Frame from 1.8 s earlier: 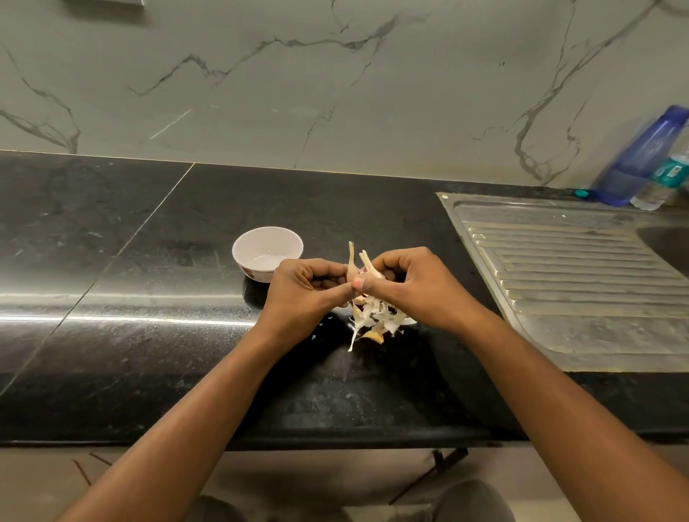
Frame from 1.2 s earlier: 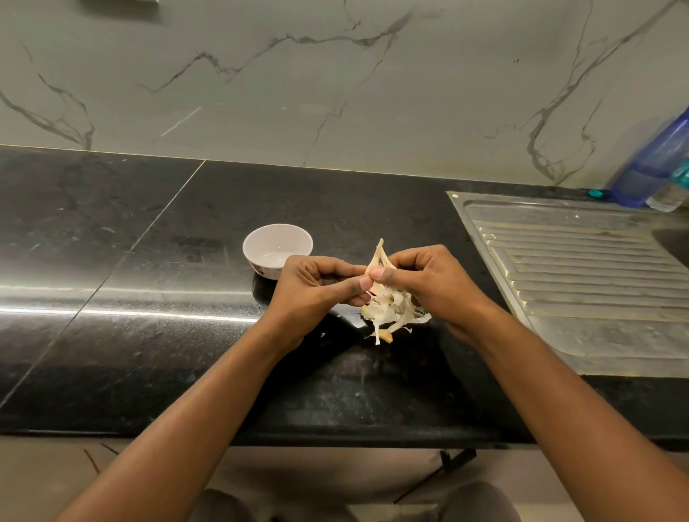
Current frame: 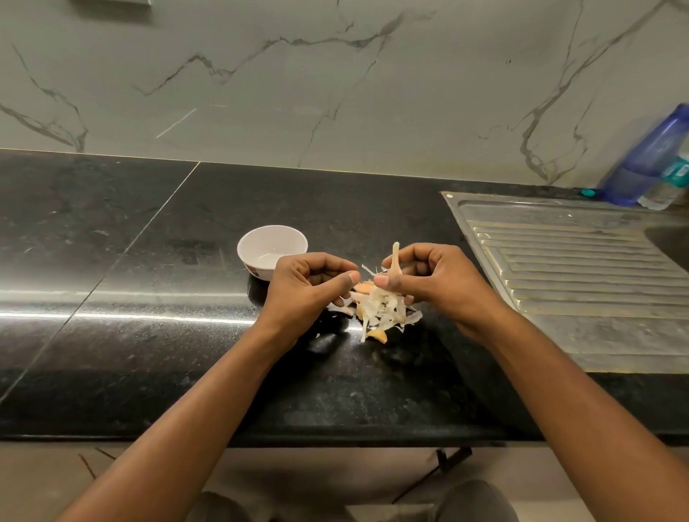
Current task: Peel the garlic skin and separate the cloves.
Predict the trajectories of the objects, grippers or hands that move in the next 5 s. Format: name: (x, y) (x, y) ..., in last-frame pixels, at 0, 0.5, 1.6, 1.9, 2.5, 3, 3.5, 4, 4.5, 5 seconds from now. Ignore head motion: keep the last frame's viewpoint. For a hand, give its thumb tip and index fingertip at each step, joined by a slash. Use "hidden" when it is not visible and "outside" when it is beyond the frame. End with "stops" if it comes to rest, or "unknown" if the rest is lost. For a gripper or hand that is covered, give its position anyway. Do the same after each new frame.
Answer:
garlic bulb with dry stalk: (393, 272) (374, 271) (378, 270) (378, 272) (370, 273) (368, 273) (364, 270) (366, 270) stops
left hand: (353, 276)/(354, 269) (365, 287)/(367, 271) (351, 275)/(343, 277) (361, 283)/(360, 271) stops
right hand: (380, 281)/(385, 267) (377, 284)/(376, 269) (377, 279)/(378, 272) (376, 281)/(379, 274) (373, 282)/(372, 279) (372, 284)/(371, 281) (367, 277)/(367, 276) (363, 276)/(362, 274) (365, 277)/(369, 272) (365, 275)/(367, 278)

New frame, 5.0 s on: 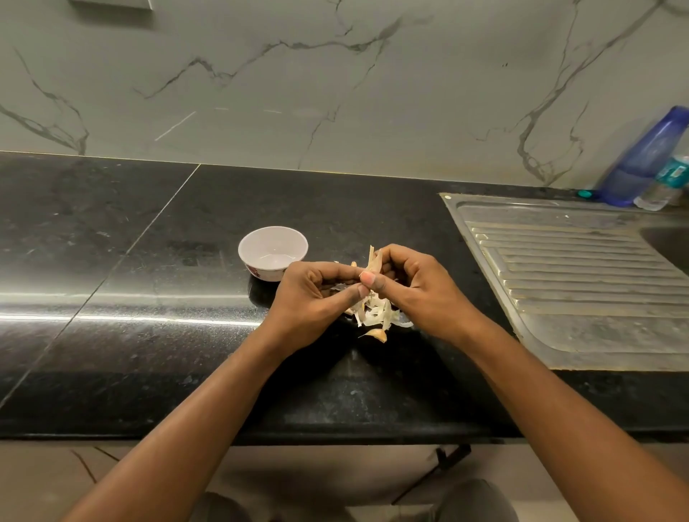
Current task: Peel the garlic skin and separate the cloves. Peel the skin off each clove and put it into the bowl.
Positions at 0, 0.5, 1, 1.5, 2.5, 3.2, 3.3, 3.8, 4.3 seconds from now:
garlic bulb with dry stalk: (370, 269) (363, 264) (348, 271) (372, 266) (466, 323) hidden hidden hidden (439, 308)
plump garlic clove: hidden (341, 325) (341, 325) (341, 325) (341, 325) (340, 326) (339, 324) (342, 255) (354, 242)
left hand: (361, 287)/(366, 271) (360, 279)/(360, 256) (348, 271)/(351, 256) (364, 262)/(360, 258) (332, 325)/(338, 301) (317, 320)/(329, 305) (317, 319)/(328, 305) (331, 264)/(341, 267) (341, 247)/(351, 252)
right hand: (364, 275)/(367, 278) (372, 258)/(375, 257) (374, 289)/(378, 286) (379, 278)/(381, 262) (474, 318)/(474, 312) (342, 330)/(331, 327) (341, 327)/(340, 327) (348, 256)/(338, 257) (363, 241)/(347, 232)

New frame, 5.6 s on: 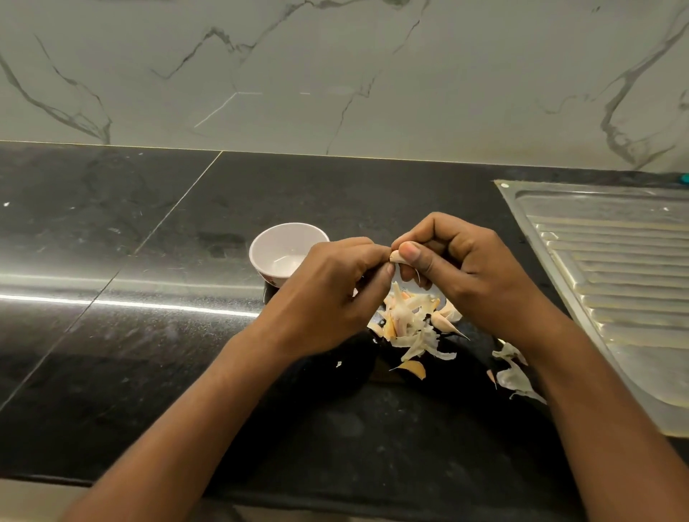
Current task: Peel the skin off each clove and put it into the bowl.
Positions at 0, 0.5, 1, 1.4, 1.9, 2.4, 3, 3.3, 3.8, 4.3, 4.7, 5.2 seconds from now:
plump garlic clove: (398, 256) (393, 260) (397, 251) (397, 255) (393, 251) (401, 248) (394, 278) (392, 278) (388, 274) (410, 242) (397, 273) (399, 282)
left hand: (390, 265)/(397, 267) (379, 258)/(378, 283) (376, 252)/(390, 276) (380, 261)/(390, 264) (379, 260)/(378, 269) (390, 316)/(387, 318) (377, 274)/(380, 269) (377, 278)/(382, 271) (375, 275)/(378, 282) (382, 291)/(379, 295) (359, 278)/(384, 270) (384, 277)/(390, 278)
right hand: (406, 251)/(398, 253) (399, 262)/(392, 264) (406, 246)/(392, 249) (408, 249)/(399, 252) (400, 266)/(390, 246) (413, 262)/(397, 241) (406, 286)/(395, 271) (405, 285)/(395, 271) (398, 282)/(392, 266) (423, 249)/(410, 241) (414, 278)/(402, 268) (411, 276)/(401, 260)

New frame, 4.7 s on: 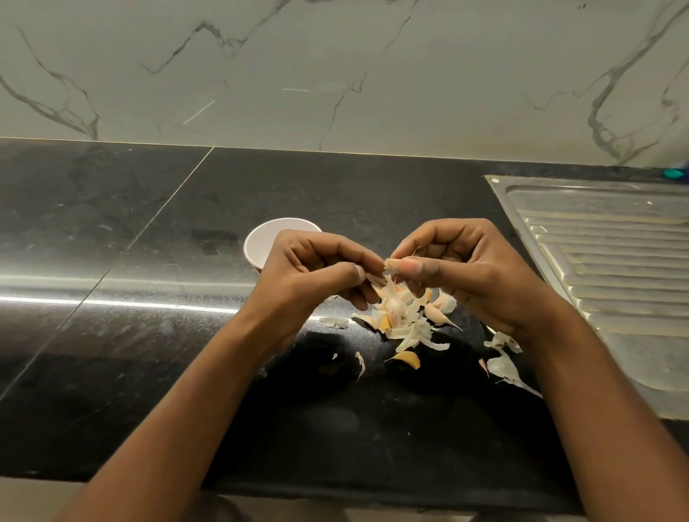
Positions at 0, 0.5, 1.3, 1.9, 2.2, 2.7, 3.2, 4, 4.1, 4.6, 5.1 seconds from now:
plump garlic clove: (392, 265) (393, 274) (381, 264) (387, 249) (401, 235) (387, 255) (385, 262) (382, 265) (382, 265) (395, 248) (390, 253)
left hand: (354, 271)/(378, 263) (379, 269)/(384, 271) (374, 261)/(372, 269) (367, 262)/(370, 270) (359, 259)/(362, 265) (357, 256)/(372, 258) (375, 269)/(378, 267) (382, 271)/(378, 275) (379, 269)/(379, 277) (361, 244)/(375, 253) (364, 259)/(376, 257)
right hand: (408, 270)/(396, 260) (405, 268)/(395, 252) (389, 282)/(383, 257) (401, 250)/(386, 246) (417, 236)/(398, 232) (401, 260)/(387, 248) (401, 265)/(386, 255) (395, 272)/(384, 261) (396, 270)/(384, 259) (410, 257)/(402, 236) (408, 257)/(396, 241)

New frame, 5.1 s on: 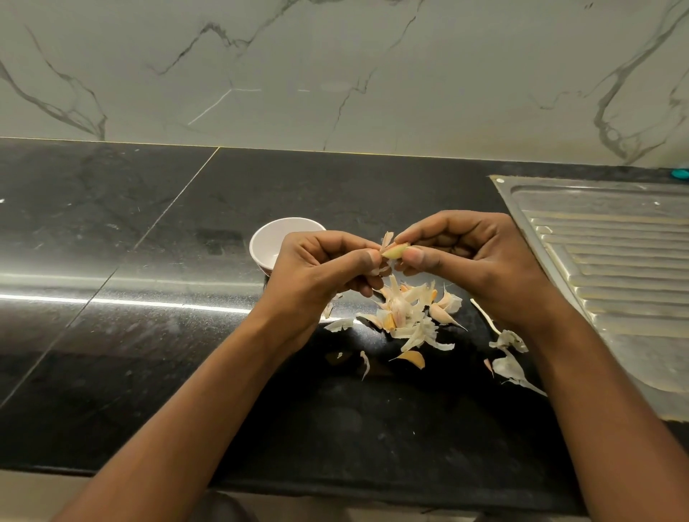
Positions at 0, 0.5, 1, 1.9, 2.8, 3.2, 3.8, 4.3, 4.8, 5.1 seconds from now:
plump garlic clove: (395, 252) (389, 253) (392, 250) (406, 234) (308, 256) hidden hidden hidden hidden hidden
slender garlic clove: (383, 268) (383, 268) (383, 268) (383, 268) (383, 268) (374, 268) (371, 259) (376, 252) (382, 253) (380, 260)
left hand: (369, 259)/(381, 256) (371, 259)/(380, 261) (370, 260)/(382, 260) (381, 290)/(387, 299) (379, 301)/(370, 316) (355, 258)/(355, 279) (357, 254)/(366, 260) (354, 251)/(361, 259) (368, 257)/(375, 258) (368, 262)/(374, 269)
right hand: (413, 257)/(401, 241) (404, 256)/(393, 243) (410, 242)/(397, 240) (426, 230)/(412, 224) (323, 221)/(321, 216) (373, 265)/(393, 266) (377, 264)/(377, 250) (375, 251)/(375, 251) (393, 259)/(384, 247) (389, 266)/(382, 253)

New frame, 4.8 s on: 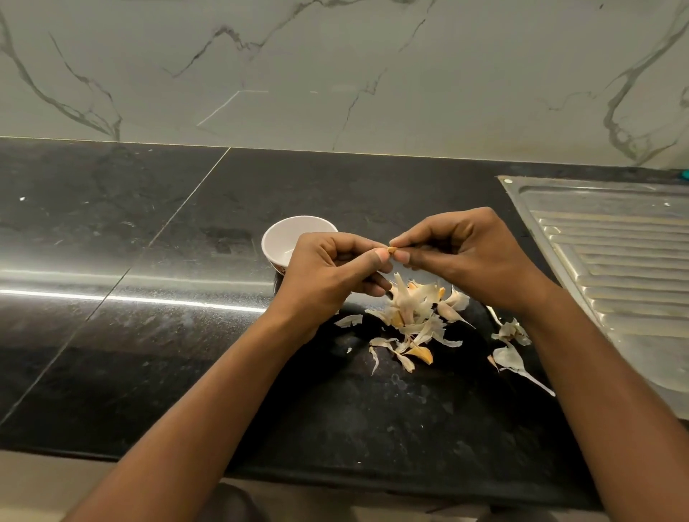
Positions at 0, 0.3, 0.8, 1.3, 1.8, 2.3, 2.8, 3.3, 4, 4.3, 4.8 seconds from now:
slender garlic clove: (392, 251) (390, 257) (397, 245) (395, 254) (393, 253) (394, 243) (408, 228) (397, 248) (393, 254) (396, 250) (413, 227)
left hand: (378, 254)/(385, 256) (378, 259)/(384, 266) (383, 250)/(393, 256) (385, 259)/(389, 265) (376, 257)/(383, 263) (381, 261)/(387, 268) (393, 266)/(392, 260) (381, 248)/(389, 258) (378, 260)/(383, 265) (380, 263)/(387, 266) (386, 268)/(389, 272)
right hand: (402, 257)/(394, 245) (399, 263)/(392, 251) (408, 253)/(401, 236) (406, 265)/(398, 248) (403, 264)/(393, 244) (403, 252)/(393, 234) (421, 237)/(409, 225) (410, 258)/(397, 239) (405, 265)/(393, 250) (408, 260)/(396, 247) (427, 238)/(416, 230)

